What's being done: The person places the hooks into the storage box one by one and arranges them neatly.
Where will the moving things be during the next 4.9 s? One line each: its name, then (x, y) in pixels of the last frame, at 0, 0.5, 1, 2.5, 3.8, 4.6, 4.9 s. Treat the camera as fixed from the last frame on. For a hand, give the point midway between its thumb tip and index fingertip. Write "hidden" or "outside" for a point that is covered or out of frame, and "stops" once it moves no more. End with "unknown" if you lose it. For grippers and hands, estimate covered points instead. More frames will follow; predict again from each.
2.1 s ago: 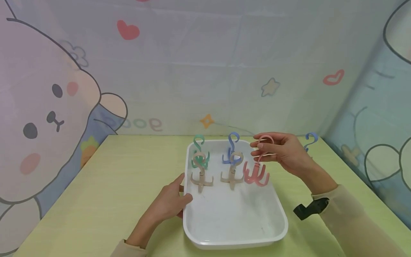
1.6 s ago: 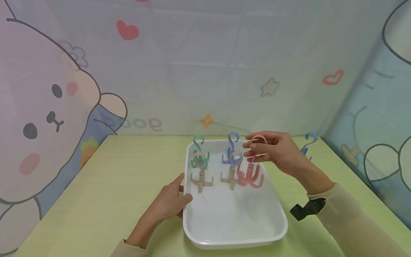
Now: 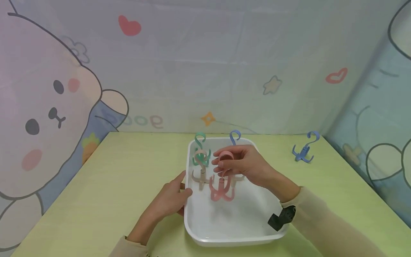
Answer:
pink four-prong hook: (222, 182) (214, 192) (210, 195) (203, 196) stops
right hand: (215, 159) (205, 170) (201, 174) (195, 179) (214, 154) (256, 136) (269, 135)

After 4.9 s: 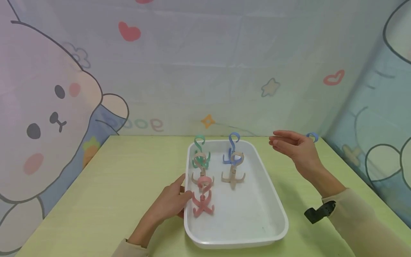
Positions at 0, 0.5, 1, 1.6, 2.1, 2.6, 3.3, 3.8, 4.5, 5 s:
right hand: (268, 137) (278, 139) (280, 141) (282, 143) (284, 143) (287, 143) (292, 144) (295, 144) (301, 143) (305, 143)

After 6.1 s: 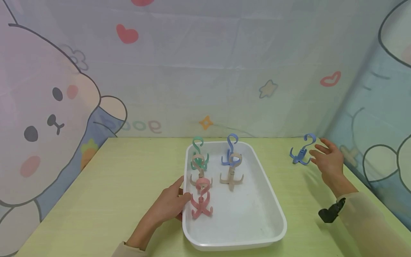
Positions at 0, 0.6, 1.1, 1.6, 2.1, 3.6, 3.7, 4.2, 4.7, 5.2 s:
blue four-prong hook: (302, 151) (302, 151) (302, 151) (302, 151) (302, 151) (298, 152) (297, 153) (293, 153) stops
right hand: (307, 142) (307, 140) (307, 139) (304, 140) (302, 140) (298, 136) (298, 136) (294, 136) (291, 135) (290, 134)

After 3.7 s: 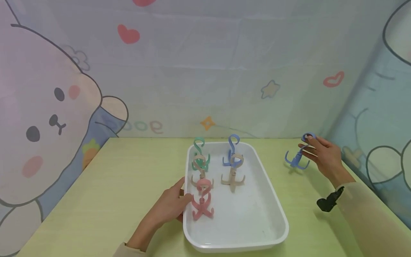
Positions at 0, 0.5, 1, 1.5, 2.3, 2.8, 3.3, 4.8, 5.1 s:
blue four-prong hook: (299, 154) (295, 154) (294, 154) (292, 153) (289, 154) (287, 154) (282, 155) (269, 164) (264, 168)
right hand: (300, 136) (296, 137) (293, 136) (292, 134) (289, 134) (288, 134) (285, 135) (271, 143) (266, 146)

